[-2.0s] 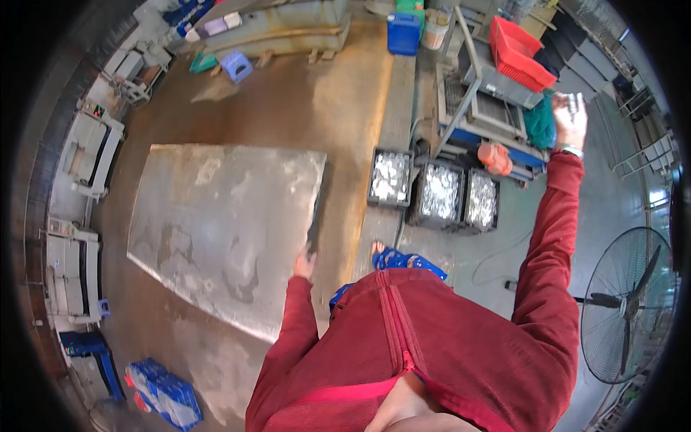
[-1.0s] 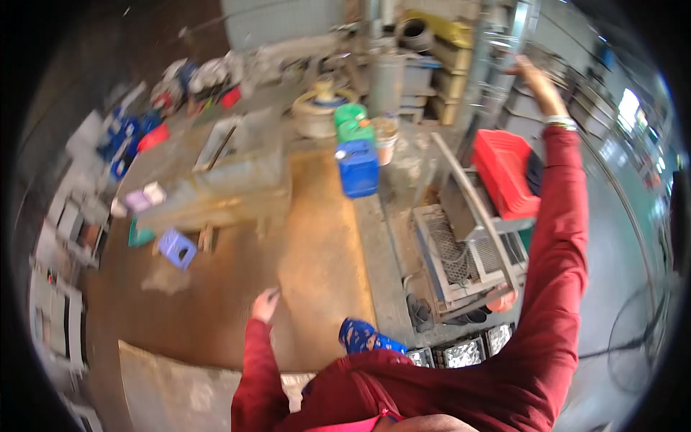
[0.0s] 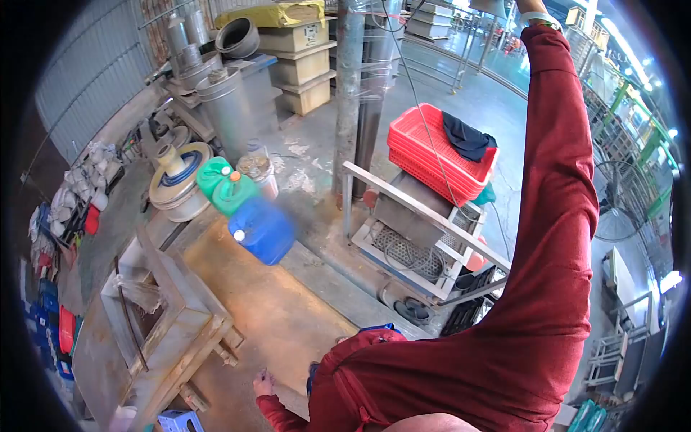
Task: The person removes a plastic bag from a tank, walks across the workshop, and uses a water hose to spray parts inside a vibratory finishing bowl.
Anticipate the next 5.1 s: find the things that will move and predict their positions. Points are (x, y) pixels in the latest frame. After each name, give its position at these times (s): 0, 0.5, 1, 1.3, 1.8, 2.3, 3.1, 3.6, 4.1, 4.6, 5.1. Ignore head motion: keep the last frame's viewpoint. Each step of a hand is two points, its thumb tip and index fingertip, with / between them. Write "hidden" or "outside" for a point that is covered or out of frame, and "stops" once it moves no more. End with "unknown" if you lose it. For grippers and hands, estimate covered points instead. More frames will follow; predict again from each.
long brown stick: (128, 315) (128, 315) (128, 315) (128, 315) (125, 311) (126, 304) (153, 357) (122, 280) (129, 269) (120, 267) (120, 267)
translucent plastic bag: (138, 292) (138, 292) (138, 292) (138, 292) (138, 292) (134, 287) (104, 321) (113, 339) (112, 342) (108, 320) (93, 328)
left hand: (267, 373)/(266, 369) (256, 409)/(255, 408) (155, 418)/(156, 417) (142, 410)/(141, 414) (108, 320)/(104, 313) (126, 291)/(128, 290) (97, 318)/(98, 319) (111, 359)/(112, 357) (110, 361)/(109, 356) (87, 324)/(86, 323) (141, 430)/(140, 428)
right hand: outside outside (138, 272)/(130, 253) (117, 312)/(127, 316) (128, 326)/(133, 321) (132, 325)/(135, 320) (187, 403)/(186, 394) (129, 297)/(134, 286) (140, 292)/(141, 273) (118, 344)/(115, 326) (72, 306)/(76, 313)

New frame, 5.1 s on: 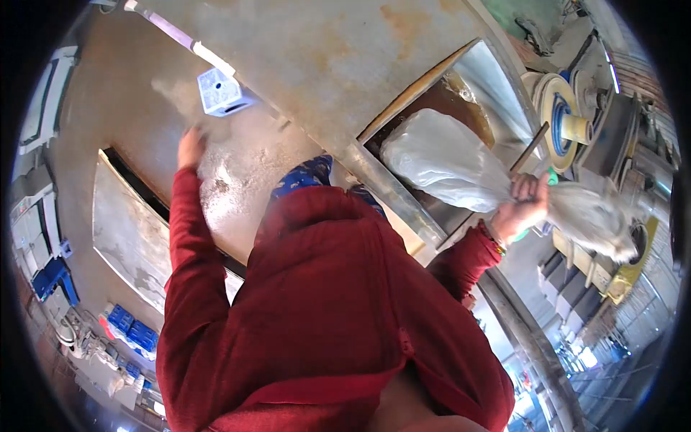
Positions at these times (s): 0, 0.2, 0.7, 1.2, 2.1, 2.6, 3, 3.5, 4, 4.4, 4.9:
translucent plastic bag: (475, 173) (495, 190) (412, 259) (354, 306) (365, 270) (371, 253) (325, 292) (203, 223) (120, 161) (79, 124) (85, 85)
left hand: (205, 135)/(203, 125) (201, 218)/(203, 220) (212, 237)/(214, 231) (206, 277)/(209, 275) (180, 317)/(180, 314) (180, 301)/(182, 299) (175, 317)/(177, 312) (158, 314)/(161, 313) (127, 301)/(129, 300) (73, 233)/(74, 230) (73, 215)/(75, 214)
right hand: (550, 175)/(533, 196) (610, 231)/(583, 254) (478, 356)/(453, 358) (373, 363)/(359, 364) (392, 330)/(396, 320) (392, 313)/(408, 301) (369, 403)/(388, 391) (198, 211)/(192, 212) (113, 140)/(112, 140) (75, 106)/(75, 109) (83, 63)/(83, 65)

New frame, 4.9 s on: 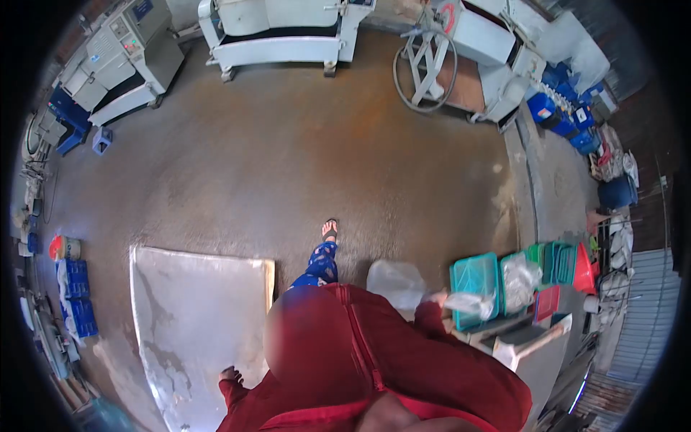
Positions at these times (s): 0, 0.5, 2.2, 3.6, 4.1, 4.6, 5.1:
translucent plastic bag: (404, 287) (419, 188) hidden hidden hidden hidden hidden
left hand: (234, 364)/(236, 364) (228, 111)/(229, 114) (177, 144)/(182, 156) (74, 164)/(72, 168) (61, 196)/(62, 198) (41, 199)/(41, 202) (50, 216)/(51, 218)
right hand: (444, 288)/(439, 284) (443, 180)/(441, 181) (269, 30)/(271, 35) (120, 94)/(125, 94) (54, 139)/(54, 139) (64, 149)/(65, 149) (33, 183)/(33, 184)

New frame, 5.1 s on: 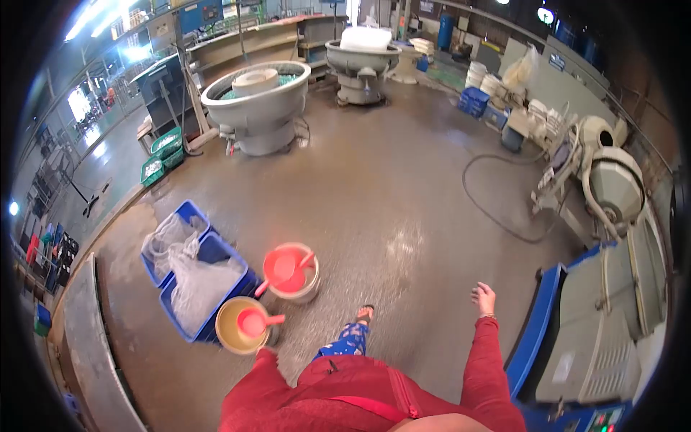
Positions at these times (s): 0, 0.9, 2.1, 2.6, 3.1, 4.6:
left hand: (272, 364)/(272, 359) (402, 160)/(393, 161) (396, 88)/(397, 92) (372, 71)/(371, 75) (366, 81)/(368, 83) (477, 114)/(477, 118)
right hand: (479, 287)/(477, 283) (482, 185)/(482, 188) (447, 88)/(446, 89) (418, 80)/(416, 82) (411, 72)/(412, 74) (408, 96)/(406, 99)

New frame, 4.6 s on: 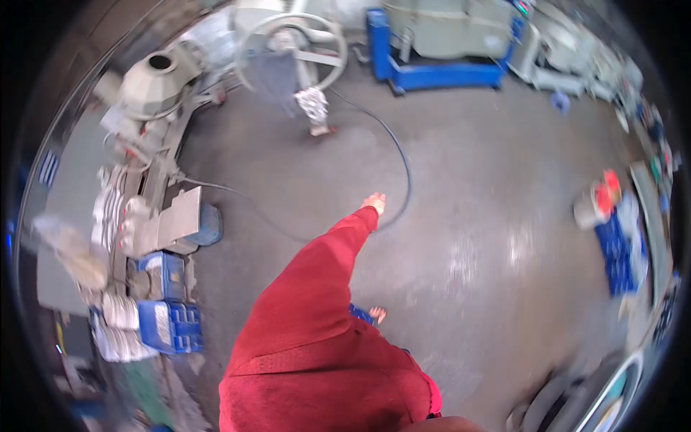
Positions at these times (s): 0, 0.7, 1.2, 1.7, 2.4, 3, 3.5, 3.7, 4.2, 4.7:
dark water hose with blue valve: (409, 186) (409, 186) (363, 68) (330, 41) (488, 18) (622, 227) outside (202, 422) (166, 426) outside
left hand: (386, 200)/(382, 203) (249, 15)/(250, 13) (263, 41)/(264, 38) (270, 17)/(275, 15) outside (652, 206)/(651, 210) outside outside outside outside
right hand: (448, 375)/(450, 373) (429, 134)/(430, 139) (402, 148)/(403, 153) (394, 122)/(393, 126) (340, 246)/(340, 251) (318, 250)/(319, 246) (266, 254)/(264, 254) (210, 339)/(220, 352) (165, 430)/outside outside

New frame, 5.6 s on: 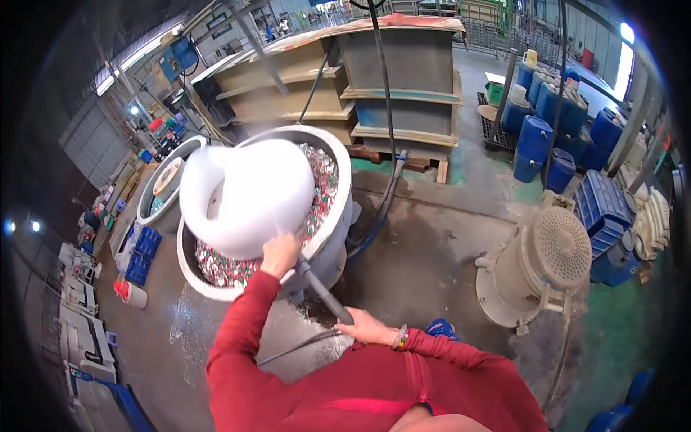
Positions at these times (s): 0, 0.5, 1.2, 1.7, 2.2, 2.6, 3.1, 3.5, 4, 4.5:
dark water hose with blue valve: (327, 296) (378, 196) (387, 154) (379, 154) (378, 144) (376, 129) (376, 148) (380, 145) (371, 141) (371, 160)
left hand: (299, 244)/(290, 247) (364, 236)/(358, 231) (427, 171)/(426, 176) (406, 142)/(406, 145) (404, 136)/(407, 144) (406, 132)/(410, 140) (407, 140)/(413, 147) (405, 141)/(409, 148) (405, 138)/(409, 146) (401, 152)/(408, 158)
right hand: (337, 327)/(342, 322) (383, 205)/(387, 212) (349, 124)/(342, 138) (337, 158)/(327, 151) (333, 143)/(333, 151) (337, 117)/(332, 123) (332, 148)/(328, 156) (329, 139)/(327, 143) (331, 139)/(331, 142) (329, 162)/(327, 163)

